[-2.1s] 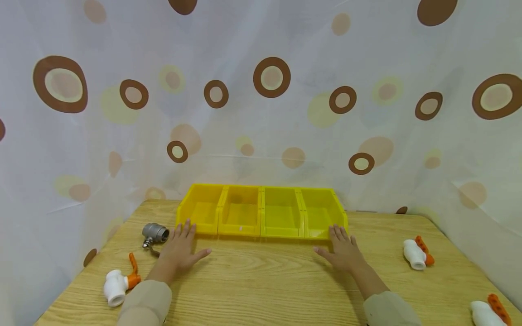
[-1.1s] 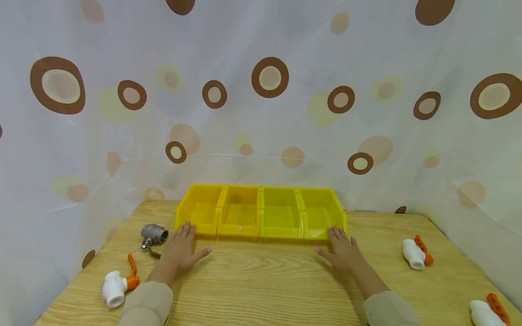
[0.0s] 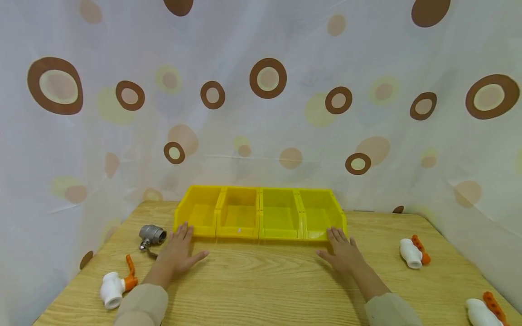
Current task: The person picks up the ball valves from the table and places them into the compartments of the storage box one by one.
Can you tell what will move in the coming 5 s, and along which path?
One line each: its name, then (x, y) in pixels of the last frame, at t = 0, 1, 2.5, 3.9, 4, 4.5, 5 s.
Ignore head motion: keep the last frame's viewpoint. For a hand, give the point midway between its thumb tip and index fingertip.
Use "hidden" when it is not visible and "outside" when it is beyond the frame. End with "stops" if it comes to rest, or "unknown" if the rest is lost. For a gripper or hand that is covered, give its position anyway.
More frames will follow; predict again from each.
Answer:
yellow four-compartment storage box: (260, 215) (260, 214) (266, 216) (273, 217) (274, 217) stops
left hand: (208, 234) (209, 233) (213, 236) (220, 238) unknown
right hand: (326, 236) (328, 235) (334, 237) (342, 239) stops

